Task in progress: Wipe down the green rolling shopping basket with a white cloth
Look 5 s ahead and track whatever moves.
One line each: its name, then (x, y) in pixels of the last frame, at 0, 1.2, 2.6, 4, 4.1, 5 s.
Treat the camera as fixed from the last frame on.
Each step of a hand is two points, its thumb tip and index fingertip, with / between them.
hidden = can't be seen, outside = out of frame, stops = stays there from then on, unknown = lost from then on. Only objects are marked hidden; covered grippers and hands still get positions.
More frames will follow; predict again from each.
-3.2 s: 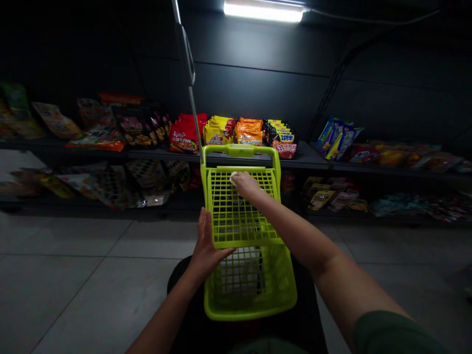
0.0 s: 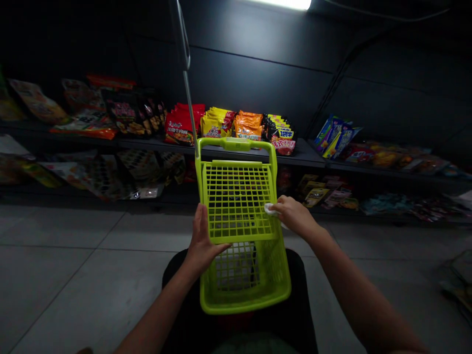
white cloth: (271, 209) (226, 197) (215, 184) (236, 172) (214, 172) (209, 169)
right hand: (276, 214)/(267, 210) (231, 203)/(225, 200) (220, 188)/(213, 188) (242, 178)/(234, 176) (222, 176)/(214, 174) (216, 172)/(208, 171)

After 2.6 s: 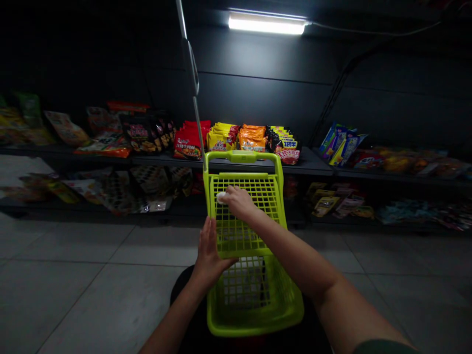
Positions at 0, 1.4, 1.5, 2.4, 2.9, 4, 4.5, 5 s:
white cloth: (222, 198) (242, 185) (221, 185) (215, 182) (272, 184) (276, 181) (278, 270) (264, 203)
right hand: (227, 202)/(220, 201) (248, 191)/(240, 188) (229, 190)/(221, 188) (223, 185)/(215, 184) (271, 185)/(268, 185) (279, 188)/(275, 187) (289, 269)/(273, 260) (268, 197)/(262, 191)

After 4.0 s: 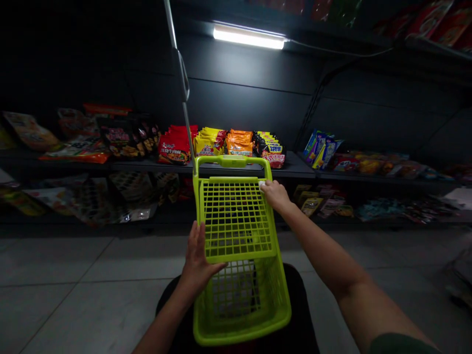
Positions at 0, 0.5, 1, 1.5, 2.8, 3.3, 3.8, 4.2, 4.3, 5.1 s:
white cloth: (263, 185) (265, 273) (251, 206) (248, 206) (201, 182) (260, 174) (259, 209) (200, 215) (201, 219) (262, 246)
right hand: (266, 191)/(262, 190) (276, 271)/(260, 264) (255, 201)/(250, 196) (249, 214)/(244, 203) (207, 184)/(199, 177) (266, 176)/(265, 177) (263, 203)/(258, 201) (200, 223)/(192, 219) (205, 232)/(195, 226) (269, 261)/(257, 257)

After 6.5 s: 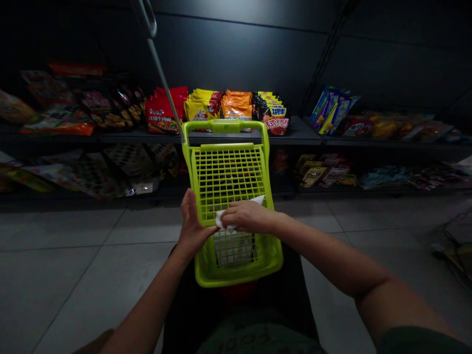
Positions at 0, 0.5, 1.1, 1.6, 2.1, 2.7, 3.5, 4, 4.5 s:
green rolling shopping basket: (232, 205) (234, 204) (234, 207) (233, 209) (234, 213) (236, 206) (222, 196) (216, 201) (218, 205)
white cloth: (224, 218) (226, 214) (261, 171) (274, 255) (266, 155) (270, 200) (257, 251) (248, 214) (258, 173)
left hand: (223, 225)/(190, 192) (221, 223)/(194, 192) (222, 222)/(201, 190) (223, 223)/(199, 190) (220, 219)/(204, 189) (209, 215)/(217, 190) (197, 206)/(202, 183) (211, 200)/(210, 189) unknown
right hand: (234, 225)/(227, 228) (220, 227)/(216, 230) (265, 169)/(258, 168) (278, 252)/(274, 249) (268, 157)/(264, 152) (276, 201)/(271, 200) (263, 258)/(262, 257) (250, 221)/(255, 211) (258, 175)/(261, 172)

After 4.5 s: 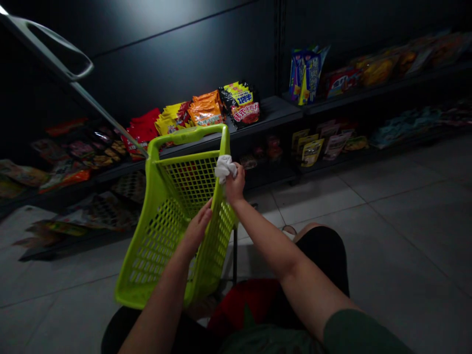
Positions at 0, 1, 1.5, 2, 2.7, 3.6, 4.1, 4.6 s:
green rolling shopping basket: (191, 213) (187, 223) (195, 213) (200, 212) (195, 218) (200, 210) (202, 208) (204, 207)
white cloth: (225, 169) (232, 200) (228, 218) (209, 281) (239, 194) (235, 223) (232, 233) (236, 227)
right hand: (225, 172)/(228, 167) (231, 196)/(239, 192) (222, 225)/(230, 216) (211, 284)/(212, 271) (234, 209)/(236, 195) (231, 231)/(230, 226) (229, 243)/(231, 235) (230, 233)/(232, 225)

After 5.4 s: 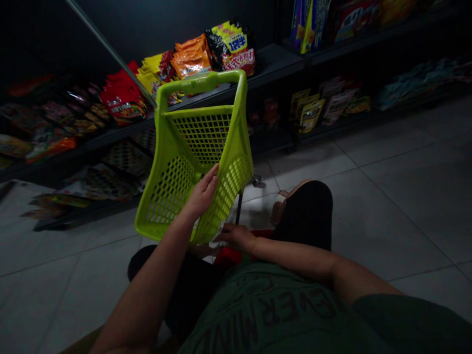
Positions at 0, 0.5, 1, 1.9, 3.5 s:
white cloth: (218, 241) (216, 241) (238, 194) (235, 170) (246, 169)
right hand: (215, 250)/(211, 245) (217, 245)/(212, 245) (236, 196)/(235, 191) (229, 182)/(229, 172) (243, 170)/(243, 165)

